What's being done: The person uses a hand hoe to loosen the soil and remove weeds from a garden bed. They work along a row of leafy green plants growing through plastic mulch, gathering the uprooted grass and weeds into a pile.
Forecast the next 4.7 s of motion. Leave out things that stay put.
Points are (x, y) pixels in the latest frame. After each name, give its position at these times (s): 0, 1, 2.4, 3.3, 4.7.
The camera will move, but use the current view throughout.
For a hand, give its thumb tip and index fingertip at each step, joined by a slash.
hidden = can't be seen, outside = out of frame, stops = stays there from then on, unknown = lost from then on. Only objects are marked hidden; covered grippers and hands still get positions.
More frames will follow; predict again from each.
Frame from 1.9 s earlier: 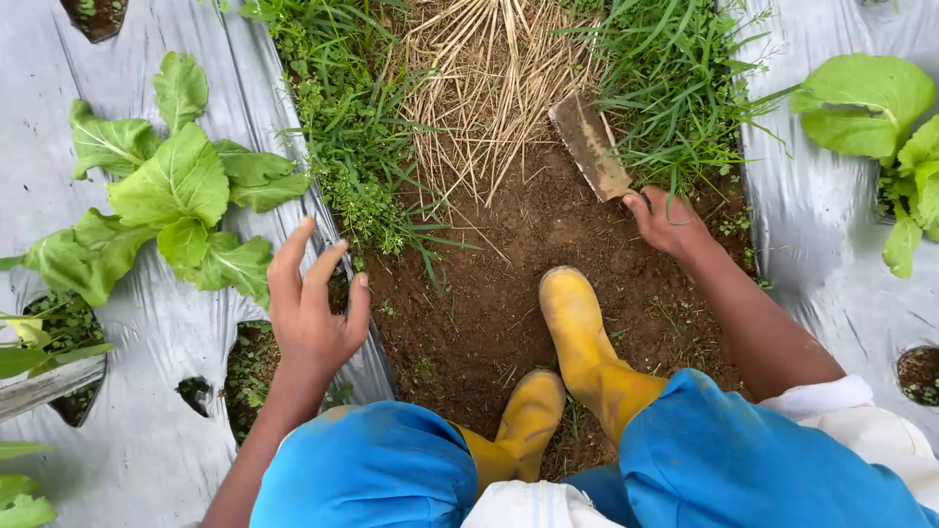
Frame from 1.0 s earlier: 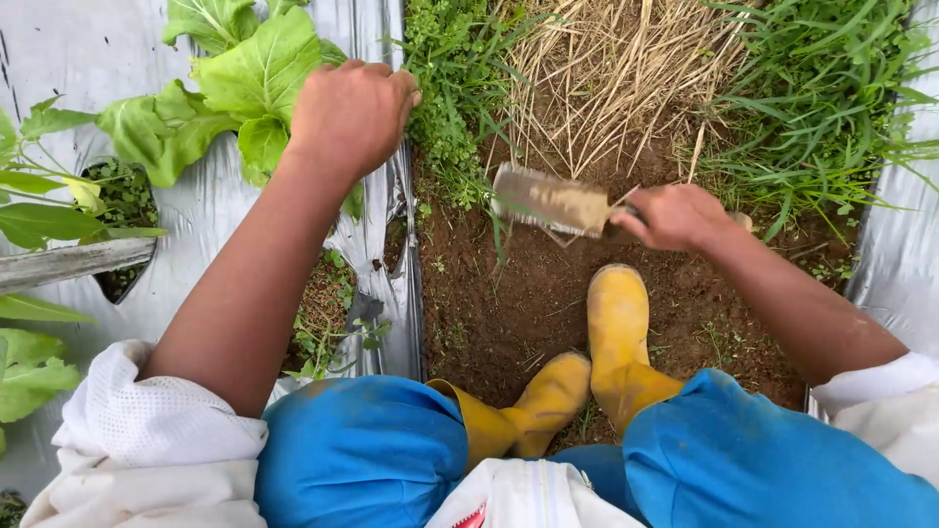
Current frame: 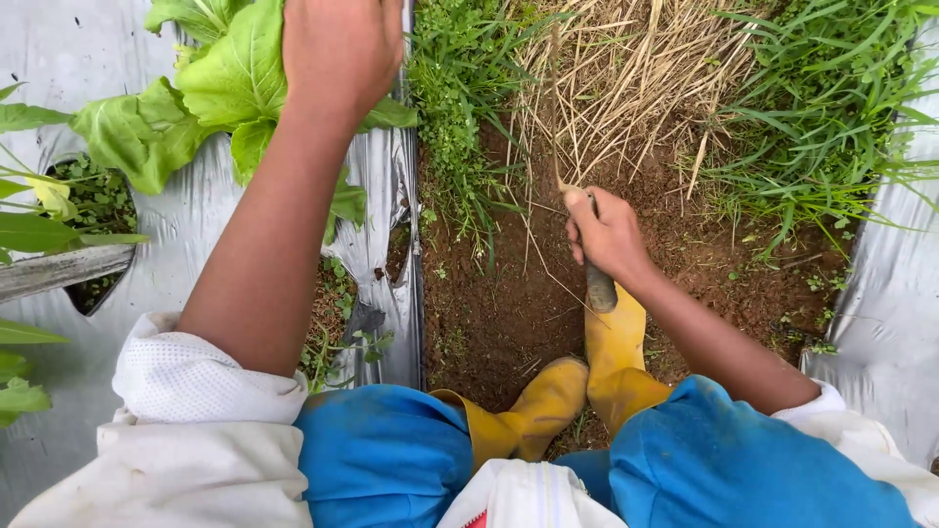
metal hand hoe: (565, 179) (466, 149) (441, 137) (451, 120) (454, 161)
clump of small green weeds: (458, 125) (483, 111) (478, 83) (494, 80) (502, 108)
left hand: outside/(364, 16) (298, 43)/(318, 18) (311, 48)/outside (296, 44)/(317, 8) (311, 51)/(313, 5)
right hand: (566, 197)/(567, 225) (473, 218)/(465, 233) (459, 176)/(460, 203) (461, 191)/(453, 210) (471, 193)/(470, 217)

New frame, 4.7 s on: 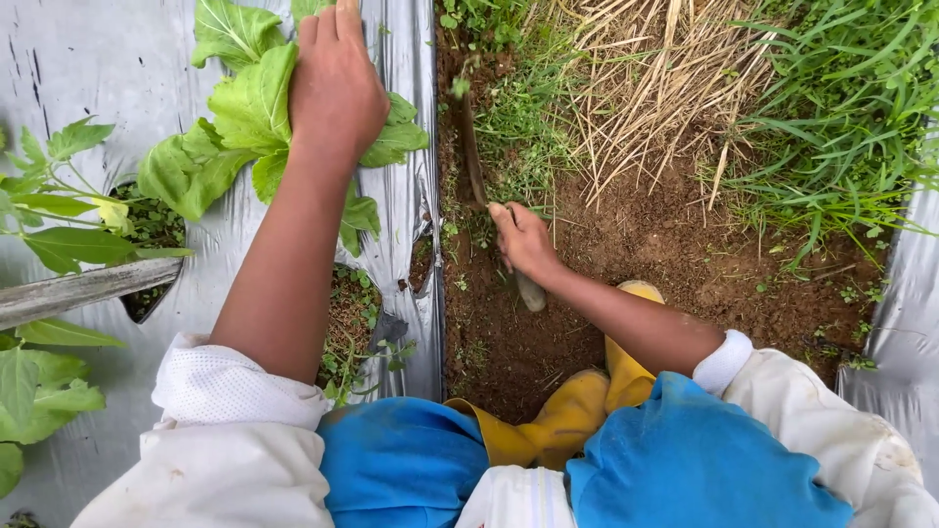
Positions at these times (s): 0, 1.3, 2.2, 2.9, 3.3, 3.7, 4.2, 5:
metal hand hoe: (477, 176) (509, 148) (464, 156) (462, 206) (503, 190) (511, 177) (484, 209) (524, 166)
clump of small green weeds: (524, 125) (533, 135) (536, 130) (536, 130) (539, 139) (547, 130) (537, 137) (557, 124)
left hand: (345, 77)/(348, 36) (355, 65)/(368, 37) (357, 53)/(366, 33) (361, 50)/(352, 62) (354, 76)/(348, 98) (347, 73)/(341, 100) (352, 80)/(346, 104) (351, 84)/(344, 109)
right hand: (494, 206)/(492, 230) (518, 205)/(510, 215) (492, 199)/(490, 219) (488, 254)/(481, 272) (509, 251)/(501, 256) (523, 222)/(521, 239) (509, 248)/(502, 268) (549, 210)/(546, 238)

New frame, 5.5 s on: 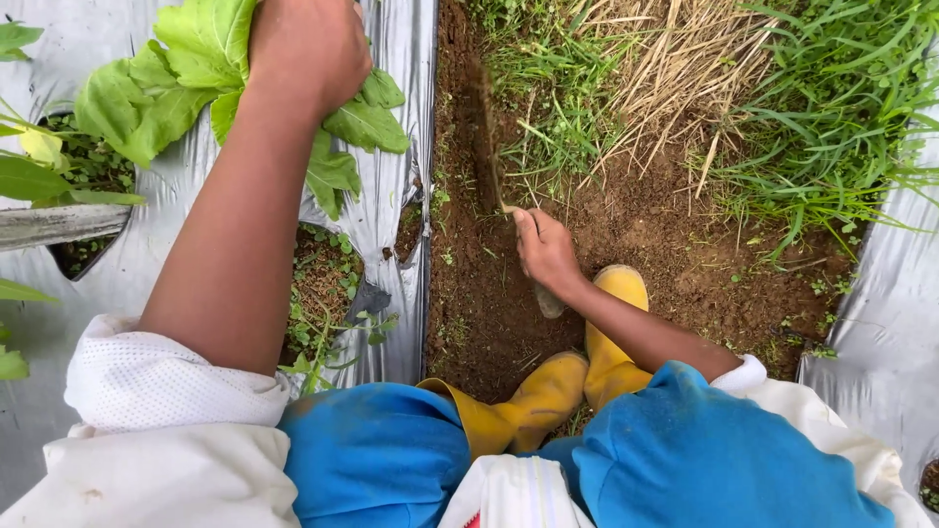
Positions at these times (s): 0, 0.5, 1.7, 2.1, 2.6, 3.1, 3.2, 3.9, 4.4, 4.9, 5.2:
metal hand hoe: (494, 169) (552, 139) (505, 161) (504, 111) (539, 96) (514, 118) (530, 112) (510, 122) (518, 118) (539, 191) (530, 148)
clump of small green weeds: (560, 100) (578, 100) (576, 83) (576, 83) (583, 78) (573, 74) (585, 70) (576, 75) (577, 64) (591, 87) (591, 87)
left hand: (347, 32)/(338, 48) (343, 35)/(342, 56) (349, 28)/(329, 38) (373, 27)/outside (461, 27)/(459, 28) (424, 18)/outside (422, 43)/outside (412, 47)/outside (410, 45)/outside (399, 44)/outside (398, 49)/outside
right hand: (520, 212)/(517, 233) (561, 190)/(551, 217) (534, 204)/(531, 233) (532, 154)/(528, 182) (551, 154)/(535, 180) (543, 158)/(543, 191) (557, 149)/(551, 186) (544, 162)/(556, 188) (557, 155)/(572, 179) (573, 259)/(566, 247) (555, 199)/(547, 203)

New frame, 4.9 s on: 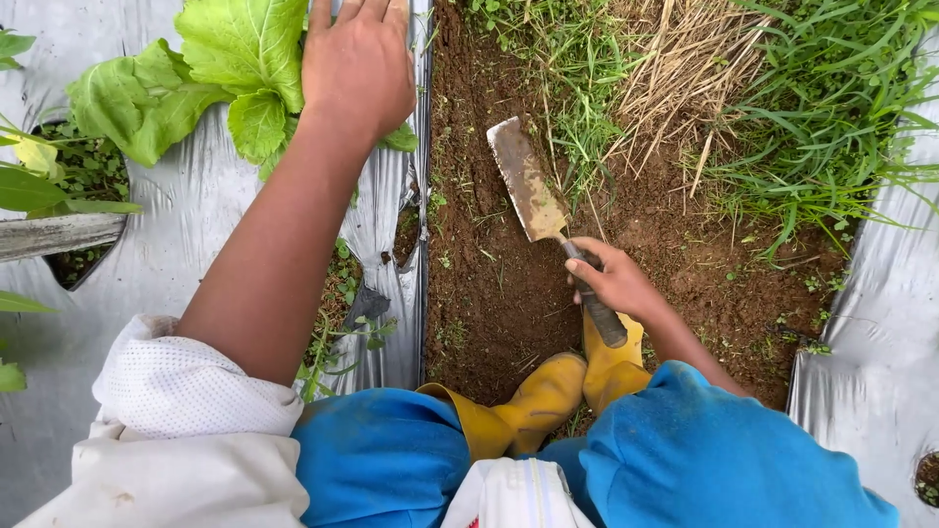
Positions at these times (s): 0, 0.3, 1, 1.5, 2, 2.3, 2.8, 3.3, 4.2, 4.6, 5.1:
metal hand hoe: (536, 198) (526, 156) (536, 179) (551, 175) (541, 182) (526, 187) (476, 208) (499, 163) (510, 139) (506, 154) (556, 140)
clump of small green weeds: (581, 91) (581, 91) (581, 91) (581, 91) (581, 91) (581, 91) (581, 91) (581, 91) (581, 91) (587, 92) (605, 89)
left hand: (396, 56)/(400, 7) (395, 61)/(399, 5) (475, 139)/(445, 106) (440, 188)/(423, 191) (467, 139)/(446, 130) (446, 65)/(445, 38) (380, 79)/(385, 31) (383, 81)/(386, 33) (390, 87)/(400, 18) (382, 78)/(400, 19) (381, 84)/(402, 25)
right hand: (570, 265)/(562, 252) (551, 206)/(544, 210) (546, 242)/(550, 256) (563, 240)/(559, 252) (553, 244)/(557, 260) (537, 257)/(551, 266) (512, 250)/(513, 261) (526, 198)/(527, 220) (544, 179)/(549, 202) (544, 194)/(547, 214) (570, 187)/(571, 210)

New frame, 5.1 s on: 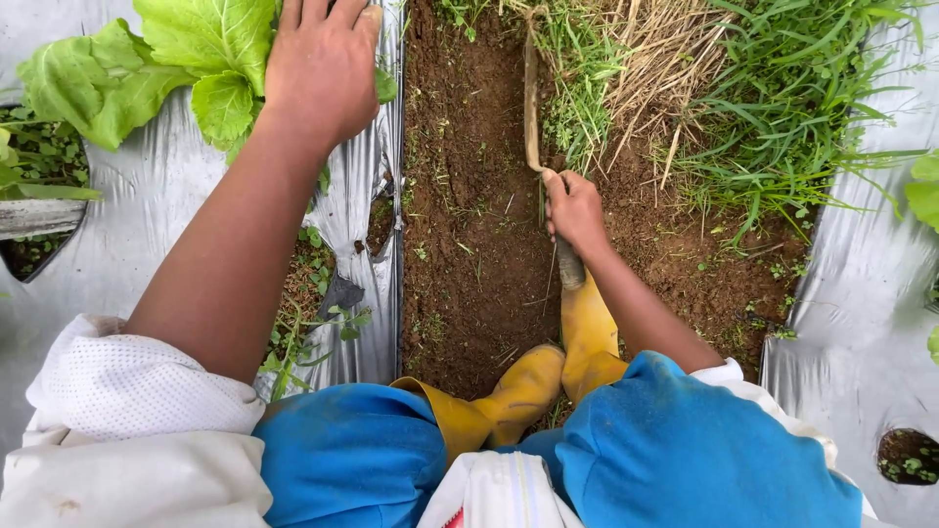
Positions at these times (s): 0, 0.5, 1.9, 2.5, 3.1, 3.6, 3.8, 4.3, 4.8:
metal hand hoe: (533, 129) (542, 172) (727, 224) (763, 208) (832, 194) (767, 213) (816, 217) (775, 207) (752, 192)
left hand: (355, 69)/(376, 10) (541, 202)/(552, 136) (435, 117)/(429, 54) (432, 127)/(420, 55) (452, 122)/(431, 61) (447, 125)/(428, 69) (447, 126)/(427, 75) (443, 135)/(432, 76) (432, 140)/(424, 80)
right hand: (548, 176)/(549, 198) (568, 221)/(576, 214) (696, 279)/(712, 291) (732, 257)/(730, 278) (752, 239)/(734, 252) (731, 252)/(717, 274) (760, 249)/(747, 269) (732, 251)/(716, 273) (721, 246)/(711, 269)

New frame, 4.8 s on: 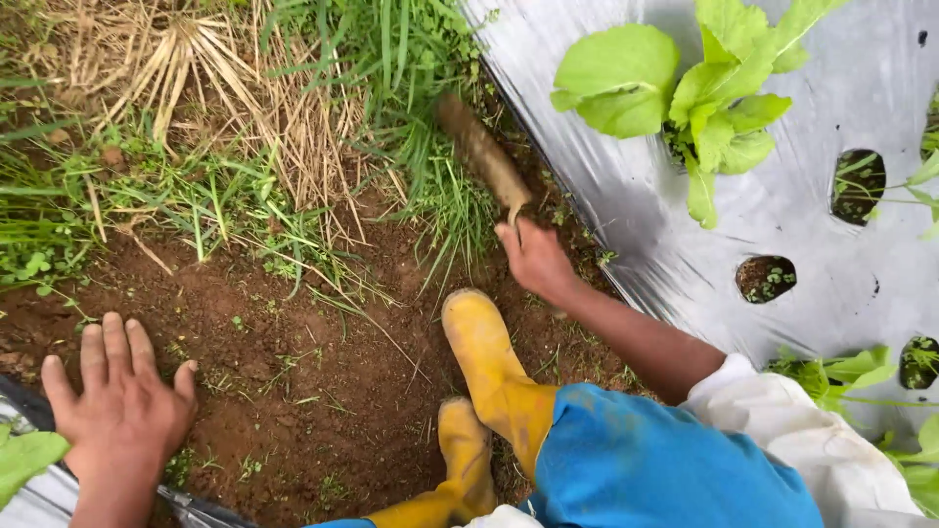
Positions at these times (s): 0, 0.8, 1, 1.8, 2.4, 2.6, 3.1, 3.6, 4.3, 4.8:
metal hand hoe: (493, 167) (514, 177) (509, 196) (518, 187) (497, 193) (511, 176) (502, 178) (508, 196) (494, 212) (509, 207)
left hand: (187, 359)/(131, 319) (206, 367)/(148, 321) (212, 360)/(150, 317) (228, 363)/(167, 311) (224, 361)/(168, 312) (219, 364)/(170, 316) (207, 359)/(168, 315) stops
right hand: (505, 231)/(514, 252) (514, 232)/(521, 255) (514, 245)/(527, 267) (514, 236)/(521, 258) (501, 235)/(508, 258) (514, 231)/(518, 258) (503, 242)/(519, 264) (509, 245)/(520, 271) (502, 254)/(512, 280) (509, 259)/(515, 283)

